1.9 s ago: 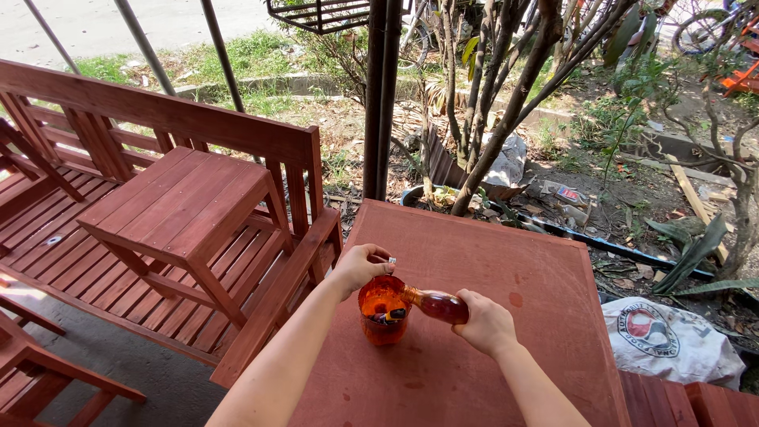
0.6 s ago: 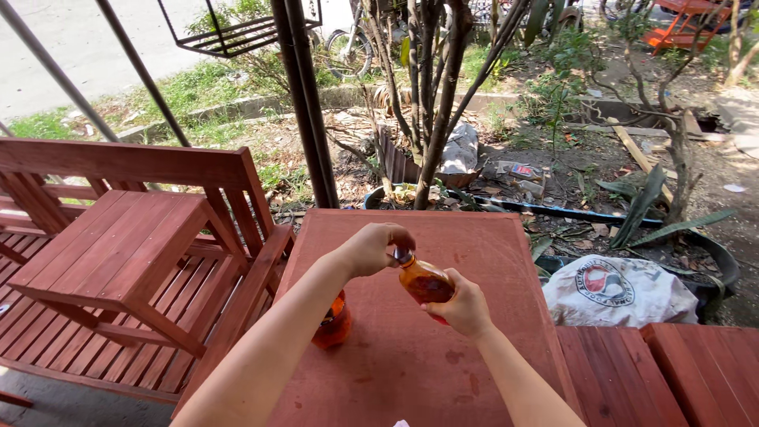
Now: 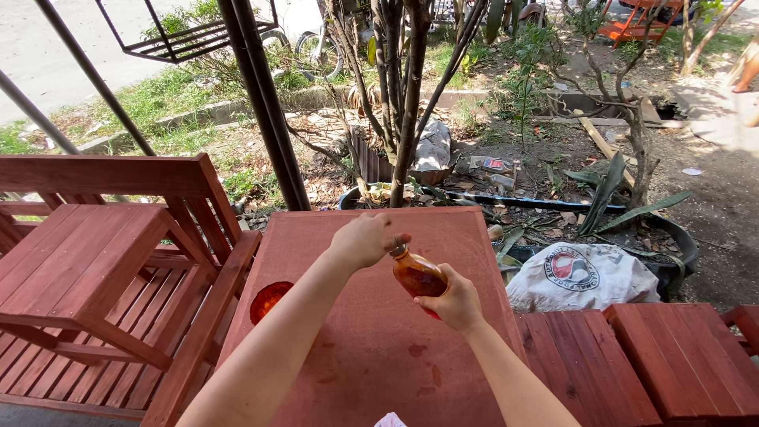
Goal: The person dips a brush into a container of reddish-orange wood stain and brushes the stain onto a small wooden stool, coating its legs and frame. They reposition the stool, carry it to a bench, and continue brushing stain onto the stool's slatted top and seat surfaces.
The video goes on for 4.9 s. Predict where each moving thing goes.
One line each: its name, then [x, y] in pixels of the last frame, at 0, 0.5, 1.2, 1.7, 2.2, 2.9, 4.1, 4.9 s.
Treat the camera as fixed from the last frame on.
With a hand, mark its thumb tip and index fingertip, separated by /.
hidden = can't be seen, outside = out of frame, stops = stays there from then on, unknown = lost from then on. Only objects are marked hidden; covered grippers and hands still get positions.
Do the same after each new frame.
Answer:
amber glass bottle: [420, 279] [422, 278] [404, 288] [407, 295] stops
silver bottle cap: [396, 248] hidden hidden [408, 266] stops
orange-stained plastic cup: [270, 304] [270, 304] [270, 304] [270, 304] [270, 304] [261, 287] [231, 256] [241, 253]
paintbrush with yellow and black handle: [275, 313] [275, 313] [275, 313] [275, 313] [275, 313] [276, 287] [239, 265] [281, 239]
left hand: [403, 242]/[385, 224] [408, 245]/[390, 246] [402, 255]/[390, 252] [350, 237]/[338, 235] [245, 329]/[235, 294] [283, 317]/[269, 268] [274, 270]/[239, 237] [282, 270]/[234, 232]
right hand: [414, 300]/[430, 274] [417, 299]/[432, 278] [399, 303]/[398, 275] [412, 270]/[423, 227] [291, 323]/[289, 293] [273, 291]/[275, 282] [240, 274]/[243, 258] [293, 223]/[301, 227]

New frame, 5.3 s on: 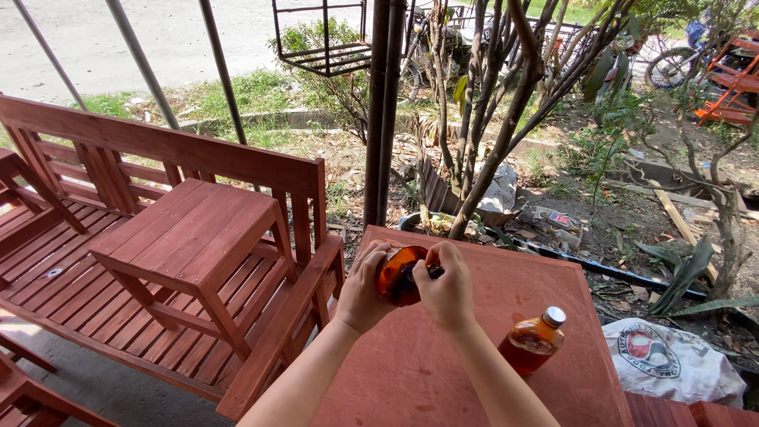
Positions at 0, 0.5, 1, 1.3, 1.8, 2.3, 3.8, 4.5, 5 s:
orange-stained plastic cup: [401, 276] [361, 258] [361, 263] [366, 259] [383, 239] [375, 226] [377, 274] [355, 272] [355, 272]
paintbrush with yellow and black handle: [415, 275] [390, 264] [375, 263] [381, 255] [399, 246] [412, 243] [428, 284] [346, 234] [249, 209]
left hand: [405, 293]/[383, 252] [370, 288]/[355, 240] [364, 294]/[379, 249] [372, 285]/[389, 245] [388, 275]/[388, 224] [392, 263]/[377, 214] [371, 304]/[369, 256] [260, 254]/[254, 236] [185, 244]/[184, 229]
right hand: [419, 259]/[433, 261] [409, 248]/[413, 249] [380, 276]/[382, 269] [390, 277]/[385, 268] [403, 239]/[408, 246] [434, 239]/[435, 249] [453, 288]/[455, 287] [372, 230]/[366, 236] [249, 205]/[255, 208]

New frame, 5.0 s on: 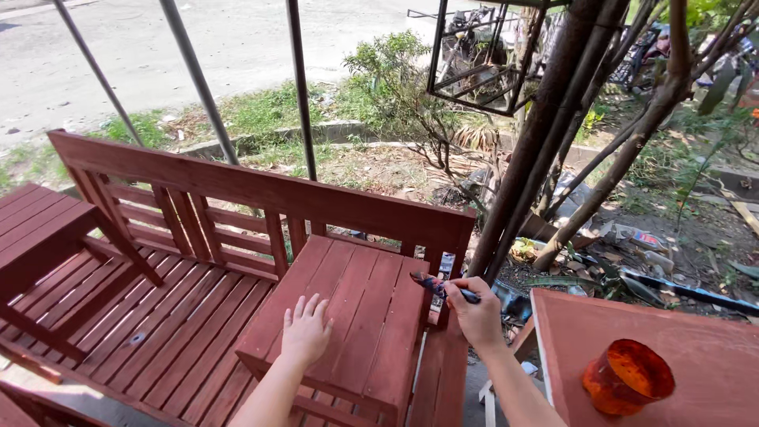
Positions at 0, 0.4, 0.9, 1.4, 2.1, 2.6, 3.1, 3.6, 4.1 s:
paintbrush with yellow and black handle: [442, 288] [414, 272] [403, 330] [420, 264] [404, 349] outside [435, 294] [430, 301] [417, 399]
left hand: [333, 322]/[325, 300] [333, 325]/[329, 299] [334, 323]/[330, 295] [331, 321]/[328, 294] [336, 329]/[333, 301] [341, 333]/[338, 303] [342, 329]/[337, 303] stops
right hand: [449, 286]/[450, 287] [411, 275]/[418, 273] [409, 331]/[421, 336] [423, 268]/[430, 270] [405, 358]/[416, 362] outside [438, 296]/[448, 299] [437, 301]/[442, 305] [427, 400]/[435, 410]

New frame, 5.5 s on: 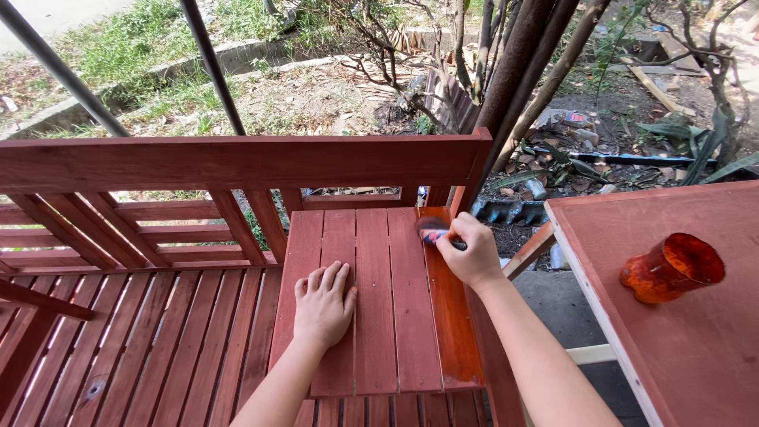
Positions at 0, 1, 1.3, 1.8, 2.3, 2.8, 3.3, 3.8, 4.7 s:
paintbrush with yellow and black handle: [436, 236] [507, 393] [491, 384] [520, 288] [470, 216] [497, 298] [533, 400] [458, 241] [445, 300]
left hand: [353, 291]/[342, 264] [361, 308]/[346, 275] [361, 309]/[346, 277] [354, 296]/[347, 282] [345, 292]/[347, 279] [350, 295]/[350, 280] [356, 304]/[351, 279] [348, 297]/[346, 275] [351, 296]/[349, 272]
right hand: [445, 236]/[456, 243] [521, 385]/[532, 399] [501, 383]/[519, 393] [547, 286]/[546, 293] [479, 213]/[480, 221] [509, 292]/[518, 304] [549, 382]/[571, 397] [468, 239]/[474, 245] [452, 296]/[470, 297]

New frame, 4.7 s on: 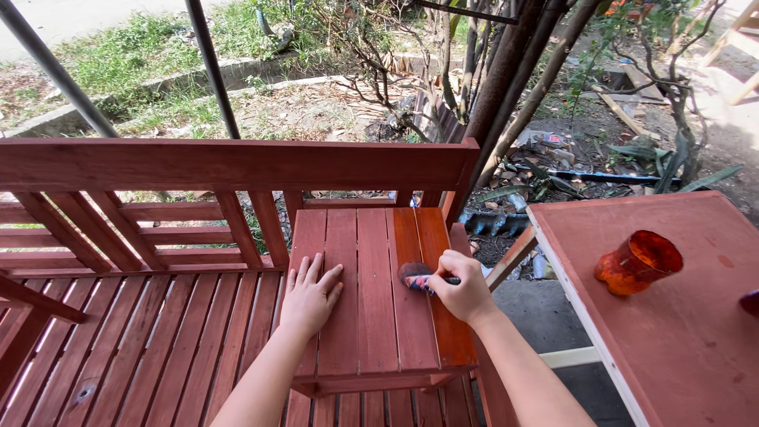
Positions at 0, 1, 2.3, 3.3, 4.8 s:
paintbrush with yellow and black handle: [425, 281] [420, 231] [442, 375] [411, 198] [479, 269]
right hand: [431, 277]/[447, 279] [427, 227]/[432, 233] [451, 363]/[466, 372] [417, 176]/[422, 181] [494, 271]/[497, 275]

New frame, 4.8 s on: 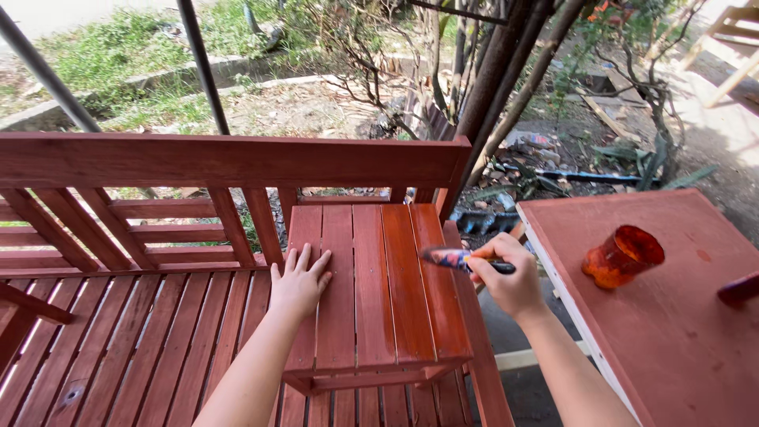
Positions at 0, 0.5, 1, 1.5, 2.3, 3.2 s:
paintbrush with yellow and black handle: [460, 260] [429, 206] [446, 273] [471, 365] [384, 199] [410, 358]
left hand: [329, 274]/[327, 250] [327, 278]/[322, 253] [333, 278]/[328, 252] [336, 279]/[332, 252] [331, 281]/[329, 255] [333, 291]/[328, 264]
right hand: [475, 261]/[478, 265] [434, 205]/[439, 208] [454, 272]/[467, 273] [486, 368]/[501, 372] [389, 196]/[394, 200] [422, 368]/[435, 373]

